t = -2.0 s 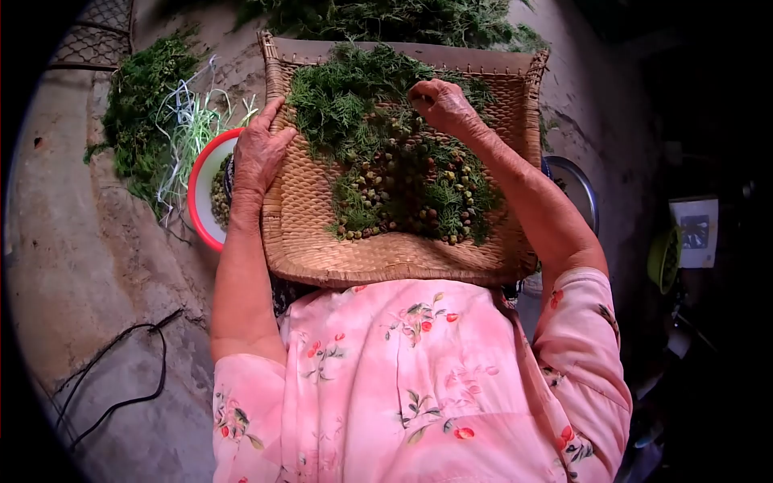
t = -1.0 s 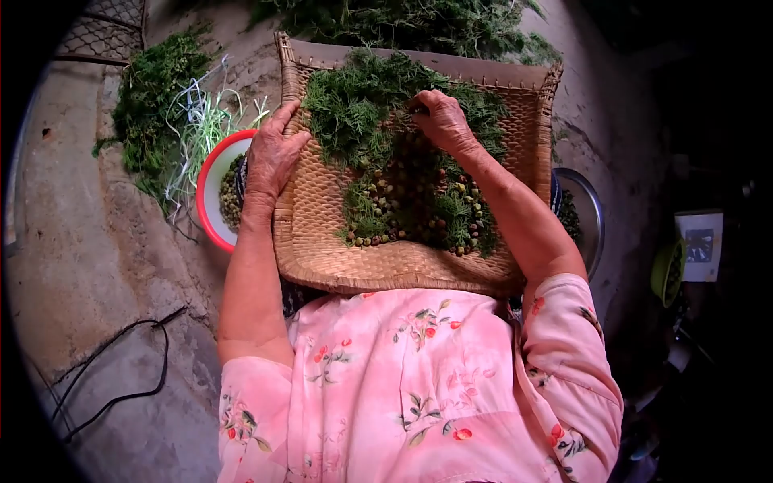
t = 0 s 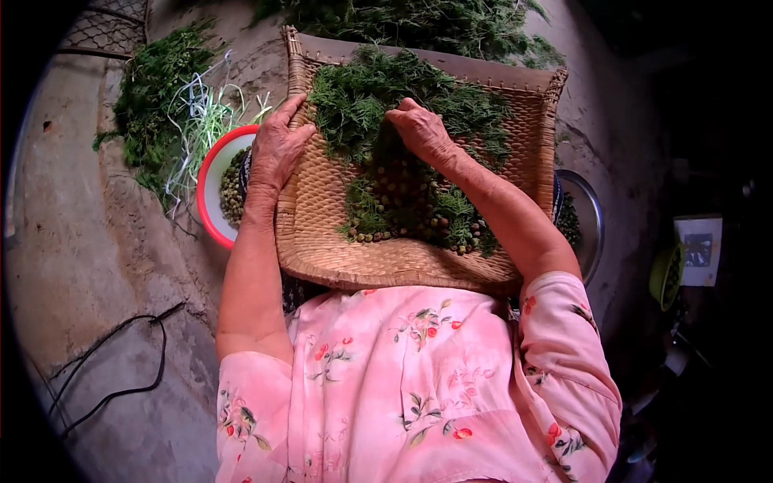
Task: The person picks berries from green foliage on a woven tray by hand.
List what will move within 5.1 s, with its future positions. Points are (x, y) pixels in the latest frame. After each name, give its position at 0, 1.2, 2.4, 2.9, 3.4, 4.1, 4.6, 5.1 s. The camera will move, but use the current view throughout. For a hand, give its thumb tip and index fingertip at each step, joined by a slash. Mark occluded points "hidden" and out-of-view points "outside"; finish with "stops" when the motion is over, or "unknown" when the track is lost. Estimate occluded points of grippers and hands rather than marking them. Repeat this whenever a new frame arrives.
handful of small green berries: hidden hidden (459, 93) (467, 98) (475, 104) hidden hidden hidden
right hand: (396, 121)/(390, 115) (443, 120)/(435, 109) (468, 71)/(454, 74) (453, 149)/(455, 140) (477, 83)/(465, 79) (413, 132)/(416, 126) (421, 130)/(416, 124) (424, 131)/(417, 127)

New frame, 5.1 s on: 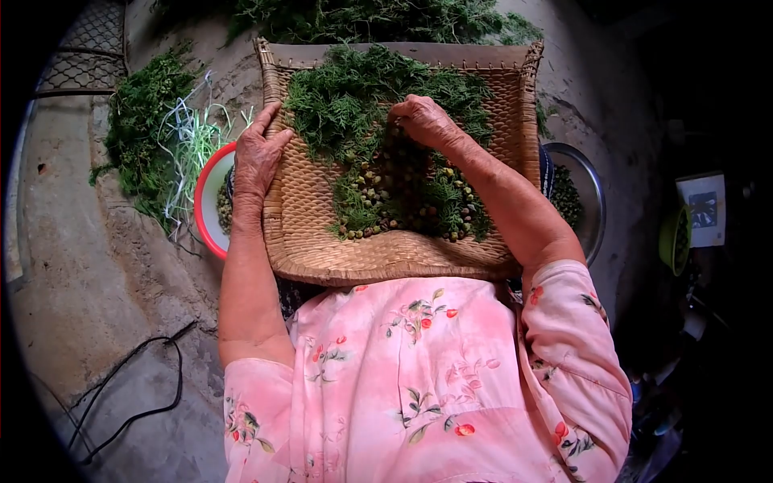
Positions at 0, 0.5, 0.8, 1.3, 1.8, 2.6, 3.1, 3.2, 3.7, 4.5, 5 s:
handful of small green berries: hidden (410, 102) (421, 106) (419, 109) (417, 113) (415, 109) (409, 115) (408, 117) (402, 122) (411, 114) (408, 116)
right hand: (402, 121)/(394, 119) (406, 89)/(400, 87) (409, 89)/(404, 89) (392, 119)/(391, 114) (403, 122)/(401, 116) (404, 92)/(400, 89) (392, 141)/(387, 131) (391, 136)/(385, 129) (387, 109)/(387, 111) (394, 92)/(390, 99) (380, 152)/(380, 144)

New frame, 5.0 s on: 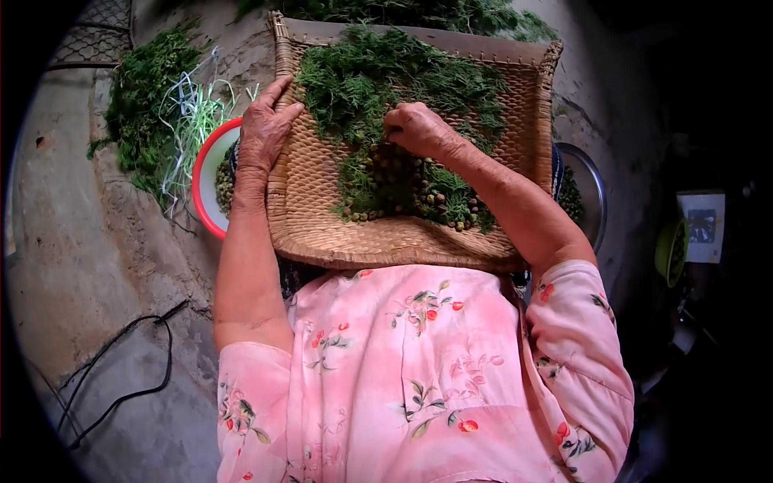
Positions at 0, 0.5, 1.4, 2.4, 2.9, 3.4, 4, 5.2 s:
handful of small green berries: (426, 99) (422, 100) (389, 118) (454, 95) (495, 84) hidden hidden hidden
right hand: (391, 134)/(391, 126) (408, 79)/(403, 74) (372, 101)/(373, 101) (356, 141)/(352, 124) (483, 89)/(478, 76) (559, 125)/(556, 110) (440, 95)/(435, 80) (495, 71)/(487, 56)

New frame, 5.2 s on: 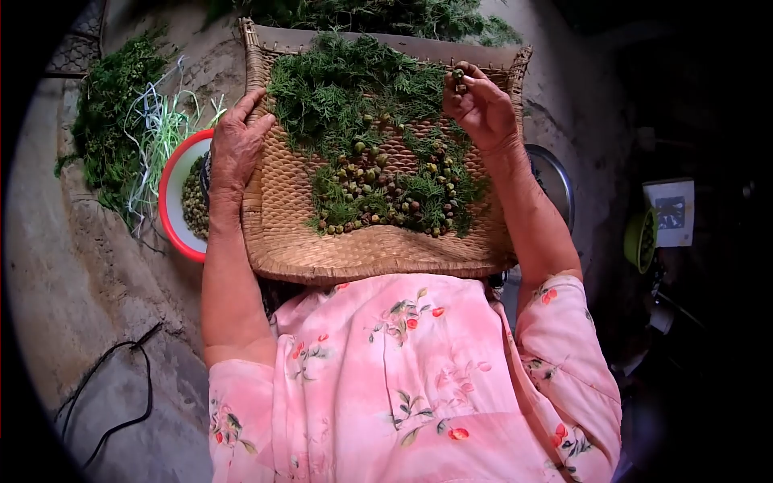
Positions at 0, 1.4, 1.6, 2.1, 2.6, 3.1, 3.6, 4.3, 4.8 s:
woven wicker tray: (383, 155) (383, 155) (383, 154) (382, 154) (383, 154) (384, 154) (387, 161) (420, 156) (427, 148)
handful of small green berries: (459, 82) (401, 108) (396, 115) (431, 79) (374, 115) hidden hidden hidden hidden
right hand: (470, 79)/(463, 65) (394, 112)/(391, 105) (386, 117)/(385, 108) (432, 66)/(425, 63) (368, 124)/(363, 112) (513, 97)/(508, 86) (565, 146)/(567, 136) (509, 76)/(501, 69) (521, 69)/(511, 64)

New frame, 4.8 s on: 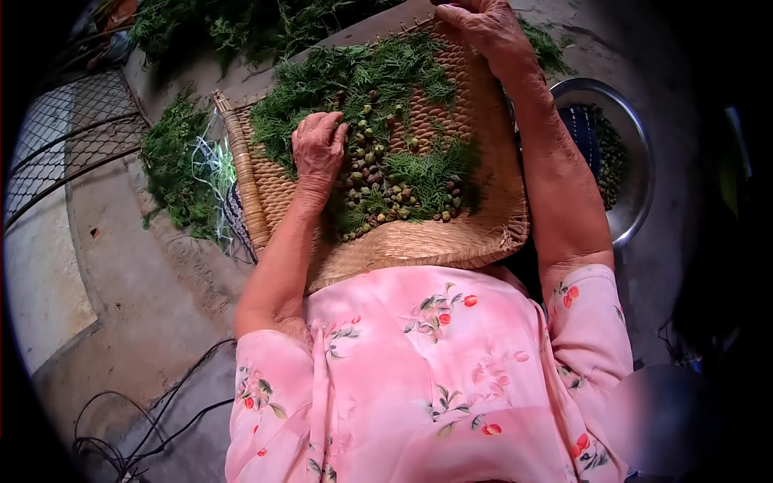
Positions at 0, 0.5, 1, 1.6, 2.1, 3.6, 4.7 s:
woven wicker tray: (370, 149) (372, 137) (372, 131) (378, 129) (386, 130) (392, 133) (382, 136)
handful of small green berries: hidden hidden hidden hidden (349, 97) hidden (365, 112)
left hand: (346, 125)/(338, 114) (351, 100)/(346, 96) (344, 92)/(337, 89) (372, 90)/(365, 88) (349, 82)/(349, 80) (390, 120)/(384, 115) (367, 81)/(383, 80)
right hand: (439, 4)/(431, 3) (429, 3)/(420, 4) (424, 5)/(414, 7) (425, 0)/(415, 4) (424, 0)/(414, 5) (426, 2)/(415, 2) (415, 21)/(406, 10)

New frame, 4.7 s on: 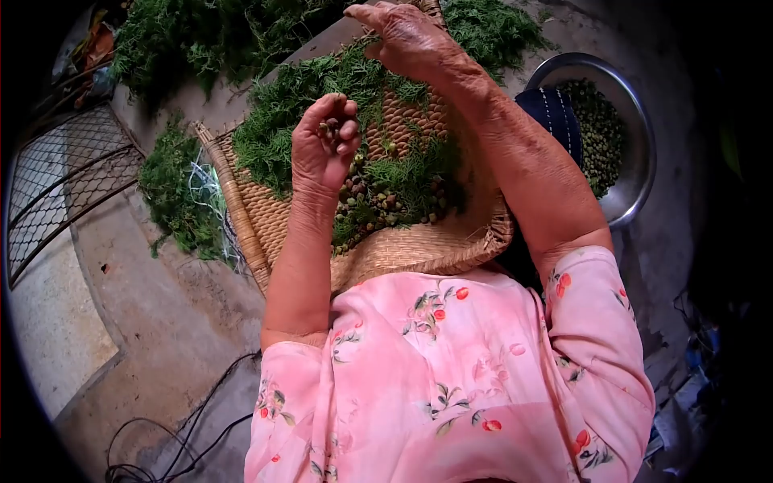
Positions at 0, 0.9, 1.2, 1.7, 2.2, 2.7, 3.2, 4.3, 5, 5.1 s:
handful of small green berries: (331, 129) (328, 93) (354, 36) (396, 36) (390, 40) (366, 51) (387, 41) (366, 54) (383, 43) (382, 42)
left hand: (328, 98)/(344, 94) (305, 71)/(322, 68) (286, 7)/(335, 2) (300, 65)/(311, 60) (335, 142)/(329, 128) (346, 65)/(332, 48) (328, 146)/(318, 135) (355, 55)/(341, 33) (351, 149)/(343, 133) (347, 145)/(340, 130)
right hand: (366, 26)/(355, 16) (361, 14)/(353, 27) (376, 4)/(359, 33) (384, 3)/(367, 24) (379, 6)/(370, 22) (363, 14)/(349, 41) (373, 9)/(364, 29) (364, 10)/(348, 46) (371, 10)/(357, 31) (370, 13)/(357, 33)

